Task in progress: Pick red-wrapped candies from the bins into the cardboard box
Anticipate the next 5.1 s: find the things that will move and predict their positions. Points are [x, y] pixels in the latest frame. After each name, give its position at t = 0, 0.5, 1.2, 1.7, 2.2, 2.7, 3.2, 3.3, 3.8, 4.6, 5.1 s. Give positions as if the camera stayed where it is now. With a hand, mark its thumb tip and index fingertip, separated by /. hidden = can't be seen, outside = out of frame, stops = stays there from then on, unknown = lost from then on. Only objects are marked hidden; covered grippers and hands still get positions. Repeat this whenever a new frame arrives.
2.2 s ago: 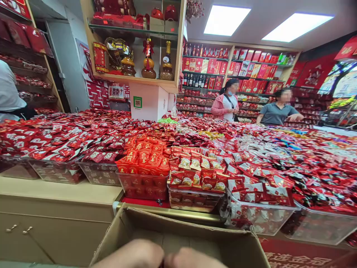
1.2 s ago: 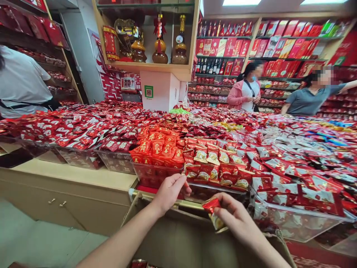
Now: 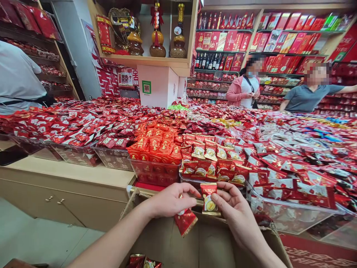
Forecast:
red and gold durian candy packet: [210, 199] [201, 201] [185, 151] [192, 152] [199, 152] [200, 152] [202, 154] stops
red and gold durian candy packet: [185, 221] [190, 223] [179, 167] [182, 165] [190, 152] [191, 153] [192, 153] [191, 152] [191, 152] [192, 176] [209, 129]
left hand: [196, 200]/[199, 198] [204, 204]/[205, 198] [179, 150]/[184, 143] [187, 154]/[191, 147] [188, 153]/[191, 149] [195, 152]/[190, 150] [193, 154]/[192, 149] [191, 154]/[193, 148] [188, 156]/[195, 144] [189, 166]/[184, 161] [178, 171]/[179, 167]
right hand: [215, 194]/[217, 186] [204, 204]/[210, 203] [187, 147]/[189, 147] [203, 156]/[200, 151] [206, 156]/[200, 151] [207, 155]/[202, 152] [217, 153]/[211, 150] [221, 156]/[216, 153] [221, 162]/[218, 155] [200, 175]/[200, 179] [214, 134]/[212, 132]

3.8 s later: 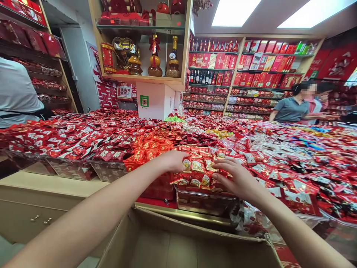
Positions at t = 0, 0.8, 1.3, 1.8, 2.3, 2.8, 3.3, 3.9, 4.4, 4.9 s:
red and gold durian candy packet: [186, 165] [187, 188] [202, 143] [172, 188] [174, 182] [196, 151] [196, 153] [192, 153] [196, 153] [196, 153]
red and gold durian candy packet: hidden hidden hidden hidden hidden hidden hidden hidden [225, 156] [229, 150]
left hand: [184, 168]/[190, 157] [183, 179]/[179, 174] [173, 184]/[174, 180] [171, 181]/[173, 171] [175, 189]/[163, 167] [172, 190]/[168, 171] [175, 187]/[178, 174] [183, 179]/[182, 167] [184, 170]/[185, 167] [196, 172]/[190, 160]
right hand: [214, 173]/[211, 167] [193, 187]/[194, 191] [206, 147]/[205, 145] [187, 177]/[179, 179] [177, 178]/[184, 178] [199, 147]/[201, 148] [196, 148]/[194, 148] [189, 144]/[190, 142] [219, 145]/[221, 145] [227, 141]/[228, 141]

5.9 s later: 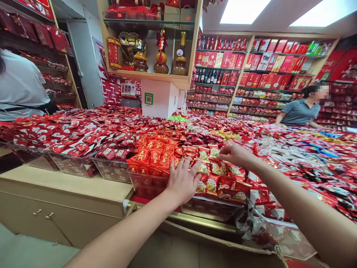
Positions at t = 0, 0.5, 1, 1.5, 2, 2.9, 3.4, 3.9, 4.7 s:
left hand: [199, 175]/[200, 161] [207, 170]/[206, 160] [208, 170]/[207, 159] [209, 172]/[207, 155] [218, 172]/[215, 167] [204, 154]/[204, 154] [193, 151]/[191, 152] [194, 147]/[192, 148] [213, 162]/[211, 152]
right hand: [218, 156]/[220, 157] [215, 165]/[214, 160] [210, 164]/[207, 157] [212, 163]/[209, 164] [222, 166]/[218, 160] [208, 156]/[207, 156] [217, 151]/[216, 153] [232, 165]/[232, 166] [214, 171]/[208, 166]

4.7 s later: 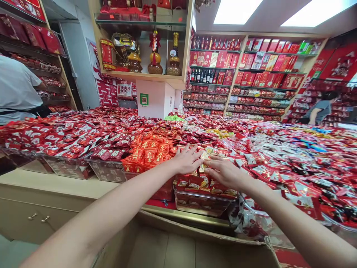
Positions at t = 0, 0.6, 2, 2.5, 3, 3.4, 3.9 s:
red and gold durian candy packet: hidden hidden hidden hidden hidden [191, 200] [188, 211]
left hand: [205, 160]/[204, 150] [210, 163]/[205, 149] [171, 214]/[179, 218] [162, 231]/[170, 231] [158, 214]/[165, 211] [194, 201]/[194, 196] [186, 214]/[186, 202]
right hand: [206, 168]/[201, 163] [209, 146]/[212, 144] [191, 224]/[191, 230] unknown

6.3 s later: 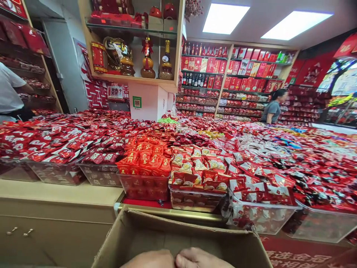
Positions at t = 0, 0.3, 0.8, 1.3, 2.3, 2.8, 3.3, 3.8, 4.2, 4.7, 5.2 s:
red and gold durian candy packet: hidden [180, 247] [189, 223] [194, 222] [191, 221] [203, 150] [201, 158] [200, 165] hidden hidden hidden
gold-edged red candy packet: hidden hidden [178, 219] [178, 222] [173, 213] [173, 215] [174, 216] [174, 216] [175, 217] [174, 213] [175, 158]
right hand: outside [181, 259]/[173, 230] [195, 218]/[191, 225] [196, 224]/[194, 218] [194, 227]/[195, 228] [205, 148]/[203, 148] [203, 154]/[202, 156] [200, 161]/[202, 160] [185, 166]/[186, 165] [191, 169]/[190, 168] [209, 202]/[207, 203]

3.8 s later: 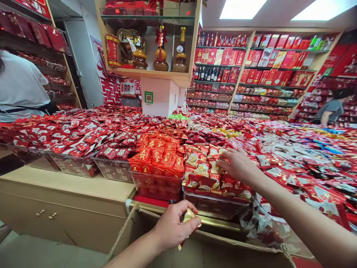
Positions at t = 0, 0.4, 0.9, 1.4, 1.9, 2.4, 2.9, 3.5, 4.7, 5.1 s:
gold-edged red candy packet: [189, 222] [190, 223] [190, 220] [190, 157] [192, 159] [191, 155] [186, 155] [187, 163] [193, 159] [193, 159]
left hand: [199, 219]/[197, 217] [197, 219]/[197, 218] [193, 211]/[193, 199] [191, 160]/[189, 147] [189, 161]/[193, 155] [195, 163]/[194, 150] [186, 152]/[182, 148] [183, 165]/[186, 157] [201, 179]/[204, 171] [204, 177]/[196, 160]
right hand: [219, 162]/[220, 161] [202, 167]/[202, 166] [209, 171]/[207, 170] [235, 214]/[232, 215] [241, 221]/[237, 220] [238, 228]/[234, 228] [211, 172]/[209, 170] [192, 159]/[193, 159] [206, 167]/[204, 165] [190, 152]/[195, 151]

